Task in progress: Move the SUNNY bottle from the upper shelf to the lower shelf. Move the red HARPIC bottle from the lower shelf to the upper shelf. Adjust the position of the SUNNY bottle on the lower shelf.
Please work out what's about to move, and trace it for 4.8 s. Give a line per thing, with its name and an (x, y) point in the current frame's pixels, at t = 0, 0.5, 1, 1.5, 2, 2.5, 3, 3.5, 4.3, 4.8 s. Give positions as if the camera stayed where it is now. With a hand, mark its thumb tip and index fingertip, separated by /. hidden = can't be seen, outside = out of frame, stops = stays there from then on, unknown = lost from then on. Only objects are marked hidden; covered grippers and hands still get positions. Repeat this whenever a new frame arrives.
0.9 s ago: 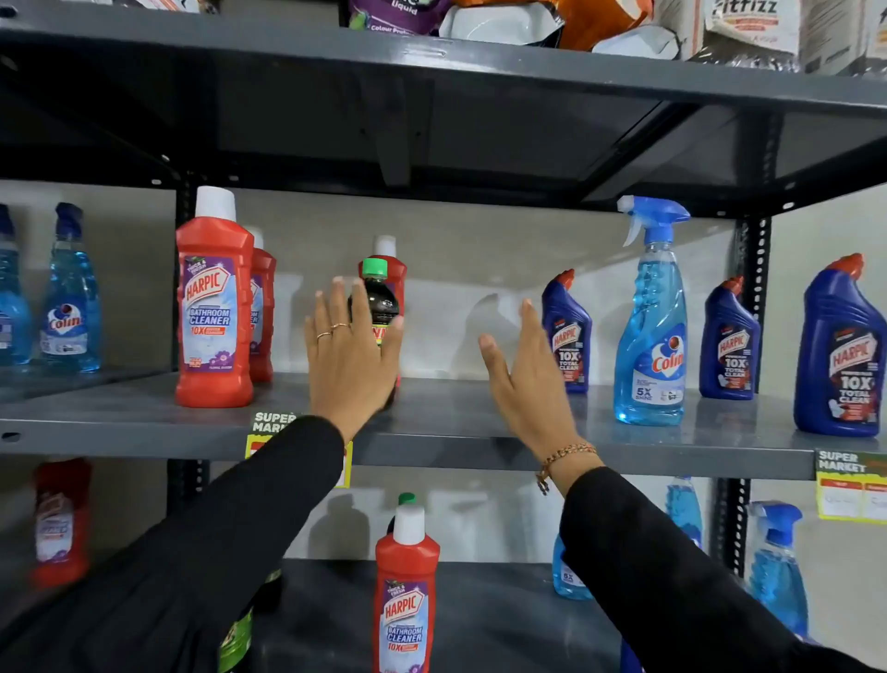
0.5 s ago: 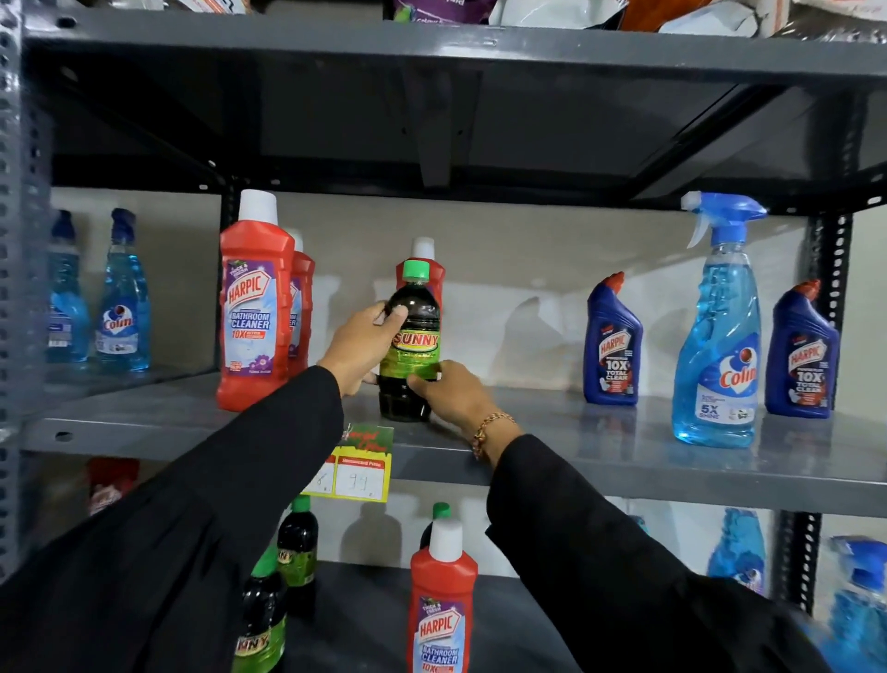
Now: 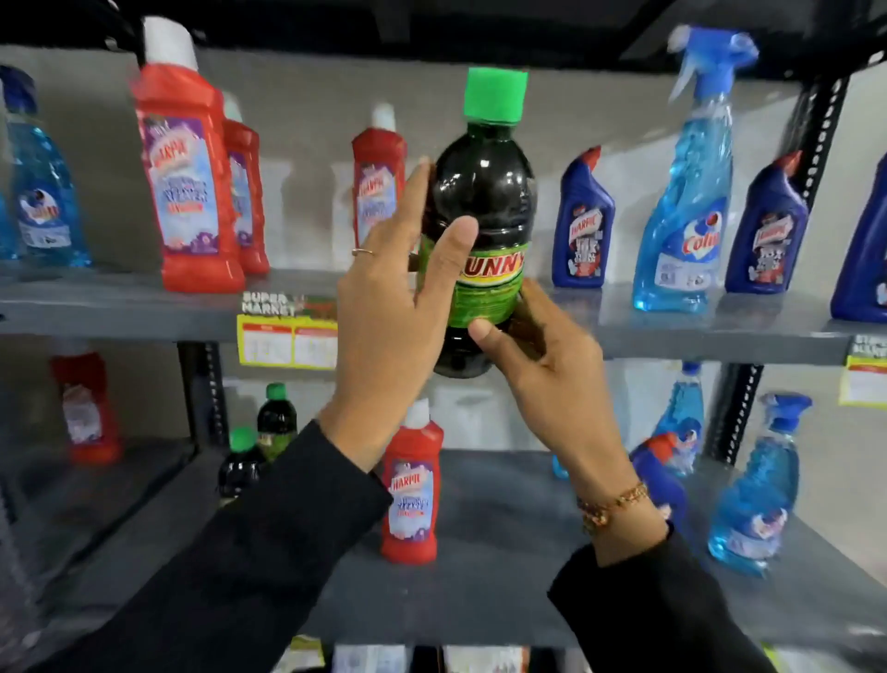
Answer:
dark SUNNY bottle with green cap: (480, 236) (501, 507) (503, 513) (503, 513) (503, 513) (503, 513) (503, 513) (503, 513) (424, 505) (415, 501)
red HARPIC bottle with white cap: (412, 486) (412, 486) (412, 486) (412, 479) (402, 345) (370, 160) (369, 183) (371, 205) stops
left hand: (466, 217)/(423, 145) (498, 497)/(480, 467) (471, 501)/(463, 481) (395, 484)/(389, 472) (360, 380)/(339, 322) (348, 171)/(358, 136) (349, 190)/(350, 167) (464, 477)/(460, 449) (415, 499)/(401, 477) (400, 491)/(382, 476)
right hand: (467, 321)/(478, 271) (504, 553)/(513, 526) (517, 572)/(521, 550) (404, 538)/(422, 508) (389, 442)/(444, 379) (360, 216)/(384, 184) (359, 228)/(385, 204) (484, 536)/(518, 478) (430, 544)/(443, 506) (423, 541)/(442, 500)

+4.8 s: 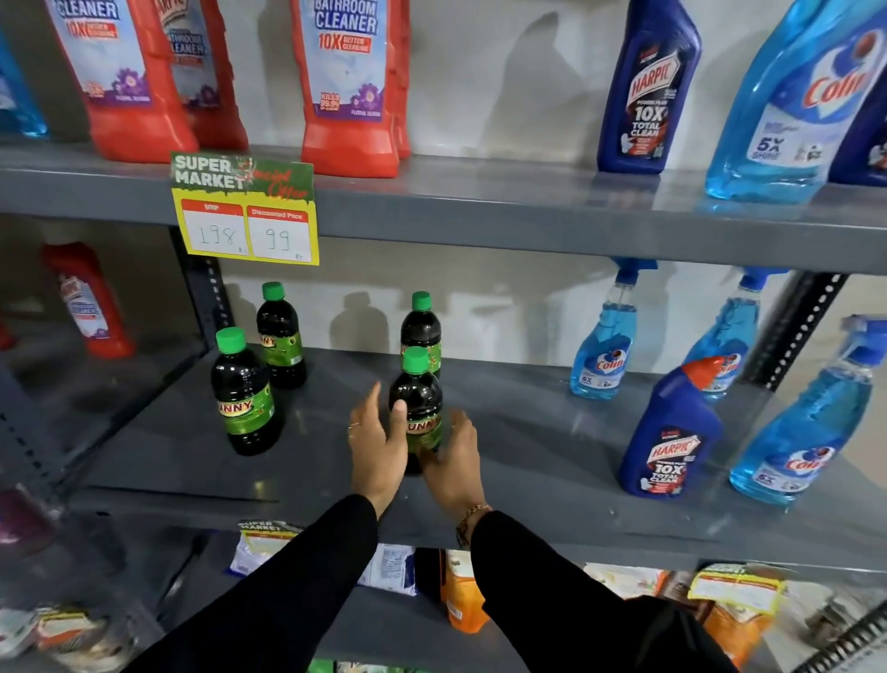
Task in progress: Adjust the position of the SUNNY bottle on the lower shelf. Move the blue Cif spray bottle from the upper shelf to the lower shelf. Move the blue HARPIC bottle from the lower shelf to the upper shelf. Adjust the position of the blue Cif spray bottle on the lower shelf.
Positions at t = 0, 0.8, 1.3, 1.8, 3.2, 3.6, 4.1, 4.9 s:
dark SUNNY bottle with green cap: (416, 412) (459, 415) stops
light blue Colin spray bottle: (801, 90) outside outside (587, 400) (649, 421) (649, 421) (649, 421) (586, 401)
dark blue HARPIC bottle with orange cap: (672, 432) (672, 432) (672, 432) (672, 432) (753, 392) outside (785, 53) (781, 44)
left hand: (400, 401)/(382, 384) (843, 17)/(837, 9) outside (582, 433)/(572, 393) (747, 411)/(718, 387) outside (788, 49)/(767, 20) (614, 378)/(591, 365)
right hand: (423, 450)/(446, 411) (812, 89)/(828, 68) outside (589, 457)/(607, 415) (737, 465)/(822, 412) outside (812, 110)/(857, 51) (582, 446)/(601, 401)

